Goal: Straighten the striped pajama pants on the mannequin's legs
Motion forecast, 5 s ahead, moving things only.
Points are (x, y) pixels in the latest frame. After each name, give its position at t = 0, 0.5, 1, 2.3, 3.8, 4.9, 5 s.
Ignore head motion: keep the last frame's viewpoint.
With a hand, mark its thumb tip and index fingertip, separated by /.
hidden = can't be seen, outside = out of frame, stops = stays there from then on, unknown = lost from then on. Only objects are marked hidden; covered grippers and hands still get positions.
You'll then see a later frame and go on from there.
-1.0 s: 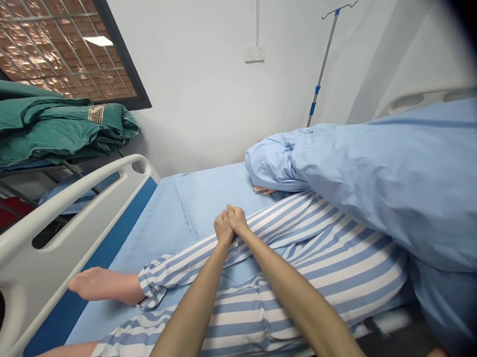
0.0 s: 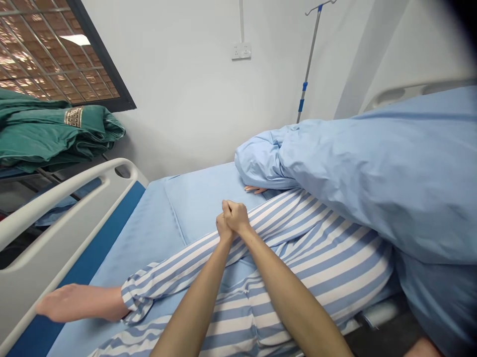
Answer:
left hand: (233, 209)/(236, 215) (228, 202)/(236, 211) (233, 205)/(239, 213) (235, 197)/(244, 207) (255, 196)/(260, 207) (262, 192)/(267, 204) (252, 194)/(256, 205)
right hand: (226, 202)/(227, 212) (235, 197)/(234, 208) (236, 197)/(235, 206) (243, 197)/(244, 209) (265, 181)/(259, 189) (281, 183)/(282, 195) (281, 184)/(281, 195)

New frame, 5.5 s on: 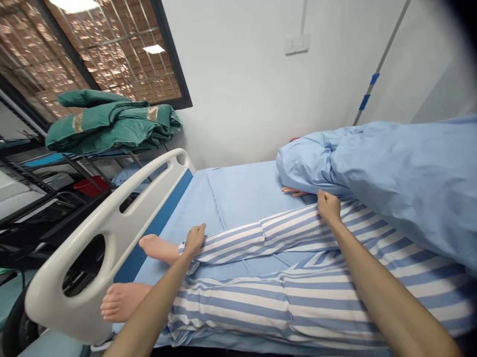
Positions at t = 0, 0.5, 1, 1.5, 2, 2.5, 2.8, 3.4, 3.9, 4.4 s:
blue and white striped pajama pants: (300, 262) (295, 261) (289, 263) (289, 258) (291, 260) (294, 258) (293, 260) (294, 258) stops
left hand: (204, 227)/(201, 239) (192, 221)/(195, 231) (201, 226)/(207, 234) (202, 215)/(205, 226) (210, 221)/(214, 231) (214, 212)/(217, 220) (220, 217)/(224, 226) (226, 205)/(229, 215) (226, 214)/(232, 223) (231, 210)/(237, 220)
right hand: (318, 191)/(317, 202) (196, 228)/(197, 237) (196, 222)/(200, 230) (209, 218)/(210, 230) (209, 216)/(211, 226) (222, 215)/(221, 227) (221, 213)/(219, 224) (232, 211)/(230, 221) (231, 208)/(231, 219) (237, 211)/(235, 222)

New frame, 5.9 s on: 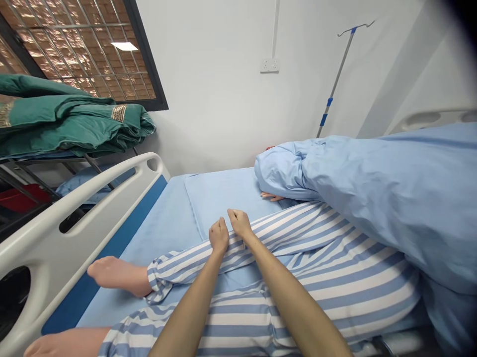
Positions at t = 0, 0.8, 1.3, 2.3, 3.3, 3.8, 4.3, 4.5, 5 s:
left hand: (222, 219)/(227, 230) (232, 218)/(235, 229) (238, 209)/(242, 219) (249, 208)/(253, 218) (257, 203)/(262, 213) (259, 206)/(262, 218) (273, 205)/(277, 211) (271, 203)/(275, 213) (273, 196)/(279, 206)
right hand: (229, 212)/(230, 224) (234, 209)/(233, 221) (245, 211)/(243, 222) (255, 207)/(250, 218) (264, 204)/(261, 215) (273, 201)/(274, 213) (277, 199)/(275, 209) (275, 195)/(276, 206) (282, 196)/(280, 207)

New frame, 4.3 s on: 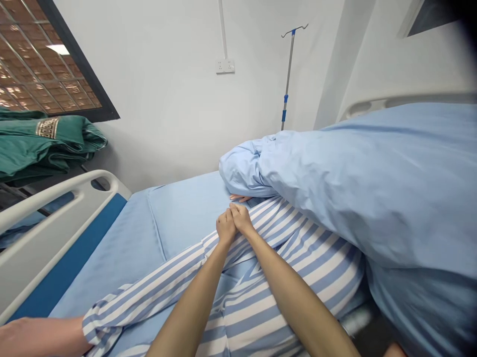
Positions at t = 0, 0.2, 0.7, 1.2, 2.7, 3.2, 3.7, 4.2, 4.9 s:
blue and white striped pajama pants: (251, 271) (252, 271) (252, 270) (254, 268) (238, 275) (229, 282) (219, 286) stops
left hand: (230, 210)/(237, 215) (228, 209)/(235, 218) (228, 201)/(237, 210) (235, 205)/(242, 214) (110, 275)/(109, 294) (105, 279)/(119, 283) (106, 279)/(120, 283) (110, 280)/(126, 284) (118, 273)/(137, 274)
right hand: (232, 204)/(233, 214) (230, 200)/(233, 211) (238, 199)/(238, 211) (240, 195)/(237, 203) (248, 198)/(251, 205) (104, 271)/(109, 284) (110, 273)/(112, 289) (114, 271)/(121, 284) (115, 267)/(122, 281)

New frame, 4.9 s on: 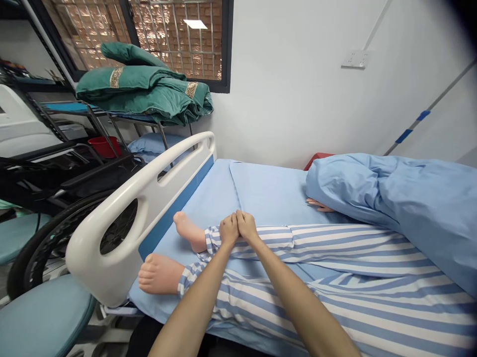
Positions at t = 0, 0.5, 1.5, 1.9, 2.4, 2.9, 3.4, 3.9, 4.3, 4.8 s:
blue and white striped pajama pants: (326, 272) (326, 271) (332, 273) (331, 274) (334, 275) (332, 275) (338, 275) (346, 276) (346, 278) (344, 279)
left hand: (234, 214)/(239, 222) (245, 210)/(247, 222) (256, 212)/(259, 223) (257, 218)/(259, 225) (269, 221)/(268, 232) (274, 221)/(271, 234) (283, 211)/(283, 223) (283, 216)/(282, 228) (290, 208)/(295, 222) (295, 213)/(295, 227)
right hand: (239, 210)/(237, 221) (250, 212)/(247, 223) (261, 215)/(256, 224) (263, 214)/(263, 223) (277, 221)/(274, 230) (288, 215)/(283, 224) (290, 218)/(284, 226) (298, 212)/(291, 221) (301, 214)/(293, 222) (316, 208)/(309, 218)

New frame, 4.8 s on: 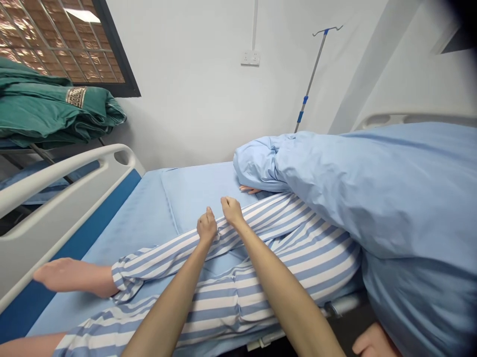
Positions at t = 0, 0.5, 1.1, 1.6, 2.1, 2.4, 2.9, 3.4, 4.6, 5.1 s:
blue and white striped pajama pants: (256, 253) (259, 253) (259, 254) (258, 255) (261, 252) (261, 252) (262, 251) (260, 248) (244, 261) (232, 276)
left hand: (209, 210)/(216, 222) (221, 201)/(227, 212) (226, 206)/(229, 218) (234, 203)/(238, 210) (236, 201)/(239, 211) (244, 199)/(247, 208) (244, 200)/(246, 211) (257, 195)/(259, 201) (103, 292)/(108, 311) (107, 305)/(118, 302)
right hand: (224, 198)/(222, 209) (227, 203)/(225, 212) (235, 203)/(234, 210) (237, 201)/(234, 208) (244, 201)/(243, 207) (249, 197)/(245, 206) (259, 192)/(255, 199) (261, 190)/(256, 198) (253, 203)/(255, 208) (87, 316)/(98, 322)

